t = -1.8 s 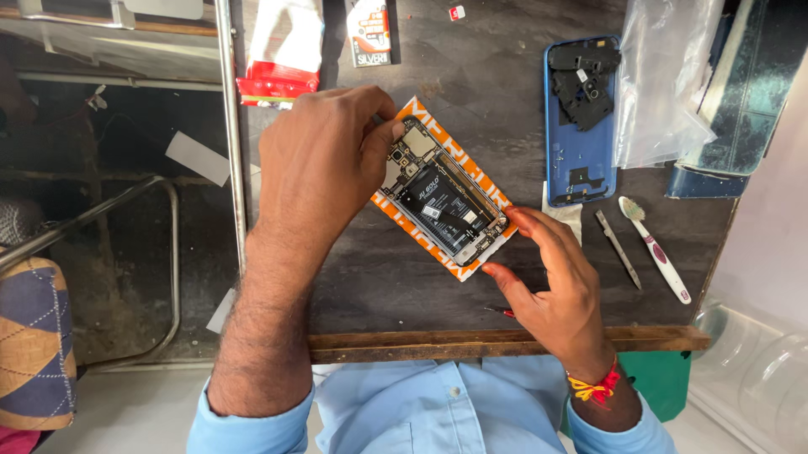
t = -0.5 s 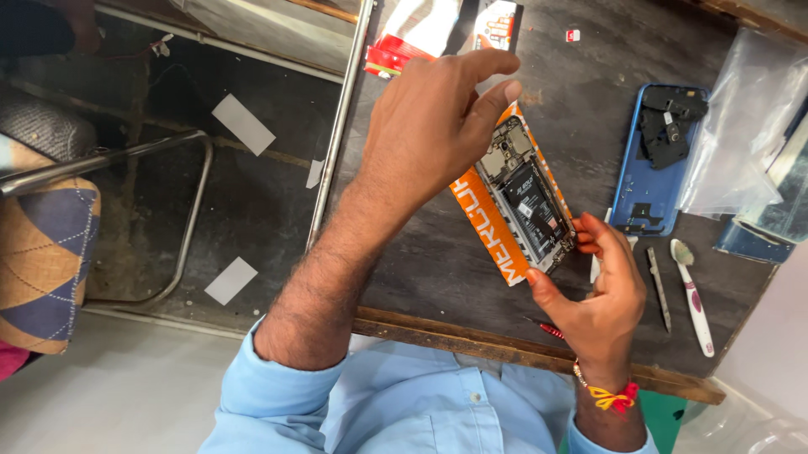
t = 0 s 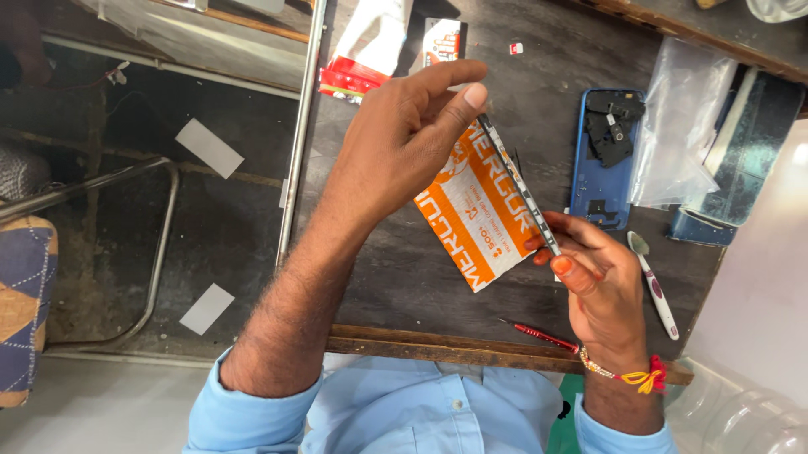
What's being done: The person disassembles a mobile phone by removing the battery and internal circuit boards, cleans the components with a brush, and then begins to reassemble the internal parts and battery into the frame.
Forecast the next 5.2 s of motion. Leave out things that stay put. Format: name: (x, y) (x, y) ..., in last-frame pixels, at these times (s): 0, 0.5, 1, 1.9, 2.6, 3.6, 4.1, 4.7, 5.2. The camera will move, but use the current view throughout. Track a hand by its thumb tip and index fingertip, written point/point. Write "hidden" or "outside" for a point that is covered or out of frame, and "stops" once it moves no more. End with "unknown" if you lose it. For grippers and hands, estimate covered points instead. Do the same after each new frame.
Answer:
phone frame with screen: (520, 184) (557, 185) (513, 213) (445, 272) (415, 275) (425, 277) (427, 277) (447, 266) (446, 253)
phone circuit board: (471, 180) (473, 198) (476, 217) stops
left hand: (480, 95)/(477, 69) (522, 119)/(530, 51) (544, 135)/(527, 93) (429, 182)/(445, 184) (349, 190)/(394, 176) (366, 195)/(397, 180) (371, 194)/(403, 180) (387, 196)/(401, 163) (390, 203)/(388, 177)
right hand: (558, 264)/(546, 216) (654, 255)/(556, 218) (584, 282)/(525, 278) (460, 364)/(470, 280) (424, 372)/(475, 284) (489, 223)/(561, 170) (494, 221)/(562, 163) (493, 222)/(562, 162) (520, 210)/(560, 169)

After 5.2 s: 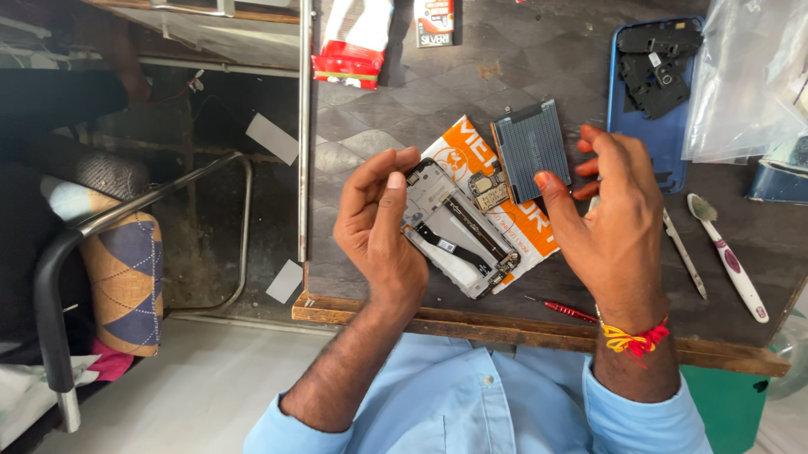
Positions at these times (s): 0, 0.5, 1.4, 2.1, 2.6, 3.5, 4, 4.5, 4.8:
black phone battery: (532, 151) (538, 146) (541, 153) (546, 178) (428, 258) (397, 240) (380, 231) (414, 144) (489, 130)
phone circuit board: (490, 189) (490, 189) (490, 189) (490, 189) (490, 189) (514, 171) (519, 174) (538, 195) (551, 230)
left hand: (394, 180)/(391, 155) (414, 184)/(404, 148) (525, 128)/(539, 80) (504, 155)/(502, 115) (349, 229)/(399, 185) (319, 214)/(368, 176) (306, 202)/(344, 174) (423, 123)/(402, 68) (510, 109)/(508, 60)
right hand: (540, 178)/(584, 128) (520, 192)/(578, 129) (522, 209)/(587, 138) (570, 218)/(615, 172) (446, 328)/(450, 308) (508, 189)/(547, 143) (527, 178)/(556, 150) (574, 201)/(585, 178) (592, 239)/(601, 213)

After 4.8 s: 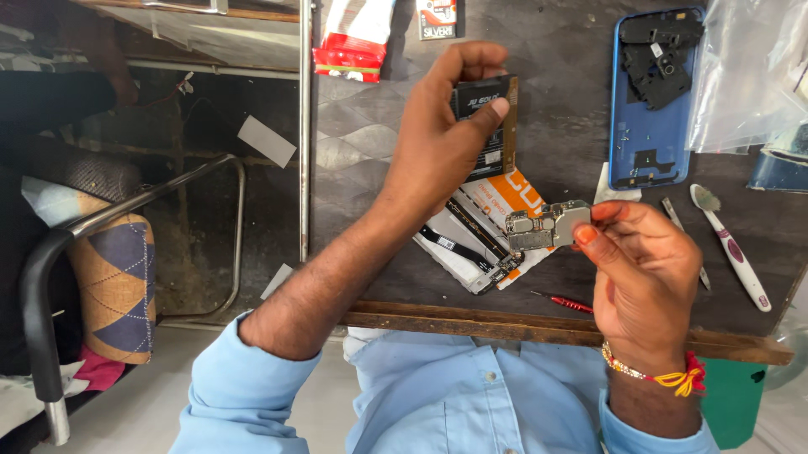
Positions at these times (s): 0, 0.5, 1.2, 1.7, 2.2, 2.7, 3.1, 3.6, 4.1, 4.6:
black phone battery: (485, 127) (497, 148) (484, 149) stops
phone circuit board: (548, 227) (543, 240) (437, 284) (433, 281) (410, 252) (410, 252) (410, 239) stops
metal tweezers: (679, 230) (679, 230) (679, 230) (679, 230) (679, 230) (674, 240) (678, 241) (567, 180) (509, 177) (512, 184)
left hand: (505, 106)/(503, 56) (506, 150)/(523, 107) (415, 319)/(409, 237) (426, 330)/(412, 229) (360, 245)/(415, 212) (352, 257)/(402, 223) (362, 238)/(411, 210) (429, 240)/(424, 202) (439, 245)/(415, 198) (439, 245)/(415, 198)
right hand: (589, 235)/(598, 209) (582, 252)/(593, 227) (445, 325)/(450, 324) (438, 338)/(441, 330) (517, 278)/(530, 267) (676, 264)/(694, 247) (685, 263)/(701, 260) (560, 209)/(557, 200) (508, 196)/(512, 183) (503, 202)/(513, 193)

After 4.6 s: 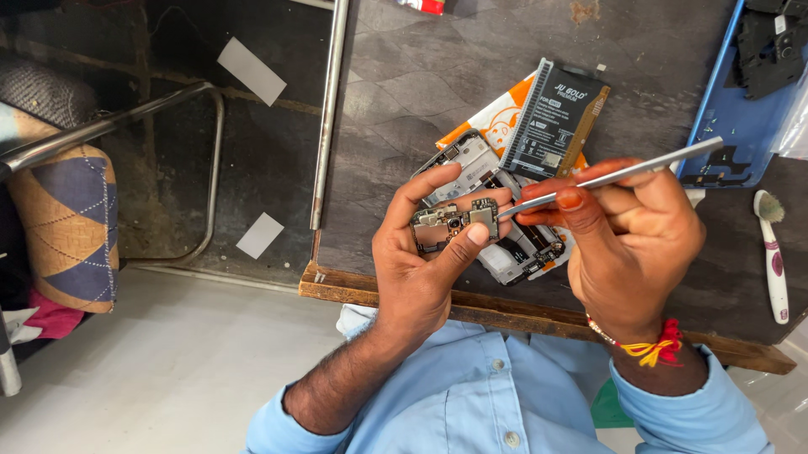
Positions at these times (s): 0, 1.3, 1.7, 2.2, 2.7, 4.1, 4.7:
metal tweezers: (610, 178) (608, 164) (592, 148) (609, 162) (590, 147) (578, 139) (579, 231)
left hand: (481, 230)/(456, 169) (484, 233)/(465, 173) (488, 233)/(466, 173) (487, 234)/(465, 173) (491, 235)/(468, 171) (490, 233)/(464, 169) (487, 235)/(470, 184)
right hand: (573, 192)/(583, 181) (571, 185)/(581, 174) (554, 174)/(558, 170) (566, 183)/(575, 171) (545, 173)/(551, 166) (543, 163)/(548, 153) (551, 239)/(554, 231)

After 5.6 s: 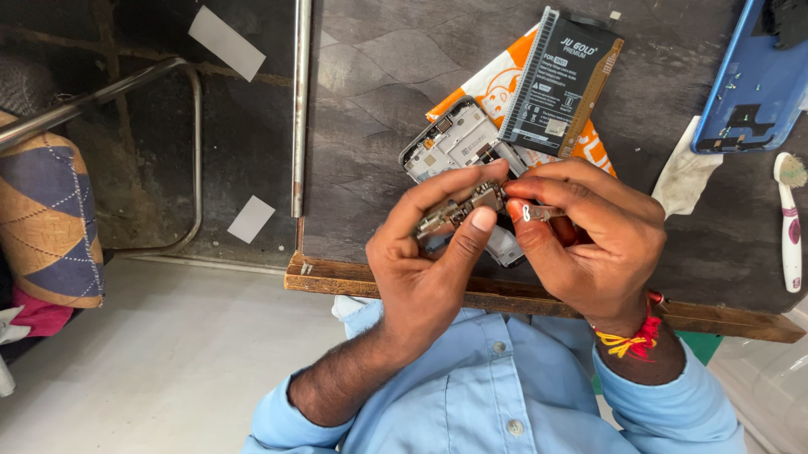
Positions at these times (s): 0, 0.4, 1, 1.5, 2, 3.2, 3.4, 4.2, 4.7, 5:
phone circuit board: (461, 211) (474, 218) (498, 235) (501, 219) (497, 223) (485, 227) (484, 227) (477, 217) stops
metal tweezers: (545, 213) (539, 229) (542, 226) (526, 253) (512, 261) (560, 236) (568, 224) (582, 209) (573, 202) (577, 192)
left hand: (489, 215)/(479, 176) (498, 223)/(492, 181) (486, 261)/(495, 191) (485, 258)/(491, 188) (483, 254)/(485, 186) (475, 249)/(483, 181) (473, 247)/(483, 179) (473, 234)/(487, 171) (501, 219)/(494, 183) (506, 216)/(494, 181)
right hand: (519, 203)/(520, 183) (508, 209)/(527, 187) (515, 202)/(528, 186) (516, 202)/(529, 182) (508, 208)/(526, 184) (519, 197)/(528, 179) (520, 196)/(532, 181) (527, 199)/(539, 183) stops

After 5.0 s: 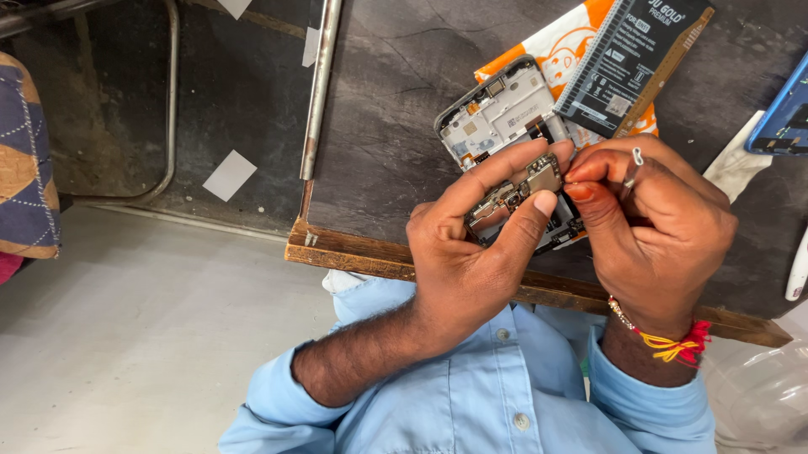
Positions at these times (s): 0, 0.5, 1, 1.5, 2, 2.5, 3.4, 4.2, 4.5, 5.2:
black phone battery: (634, 61) (634, 61) (634, 61) (634, 61) (634, 61) (634, 61) (634, 61) outside outside outside
phone circuit board: (513, 197) (489, 191) (458, 185) (455, 180) (448, 182) (456, 162) (460, 161) (438, 150) (438, 148) (433, 157)
metal tweezers: (630, 177) (676, 166) (709, 114) (681, 136) (647, 115) (610, 162) (685, 46) outside outside outside
left hand: (549, 196)/(540, 155) (520, 194)/(506, 145) (481, 188)/(457, 131) (477, 187)/(454, 132) (473, 181)/(448, 127) (437, 157)/(447, 104) (390, 143)/(450, 99) (358, 151)/(417, 93) (355, 147)/(420, 87) (353, 156)/(416, 96)
right hand: (570, 167)/(585, 164) (604, 183)/(611, 177) (641, 141)/(643, 143) (633, 145)/(638, 132) (602, 140)/(638, 94) (612, 143)/(630, 100) (600, 145)/outside (748, 110)/outside (724, 99)/outside (766, 76)/outside

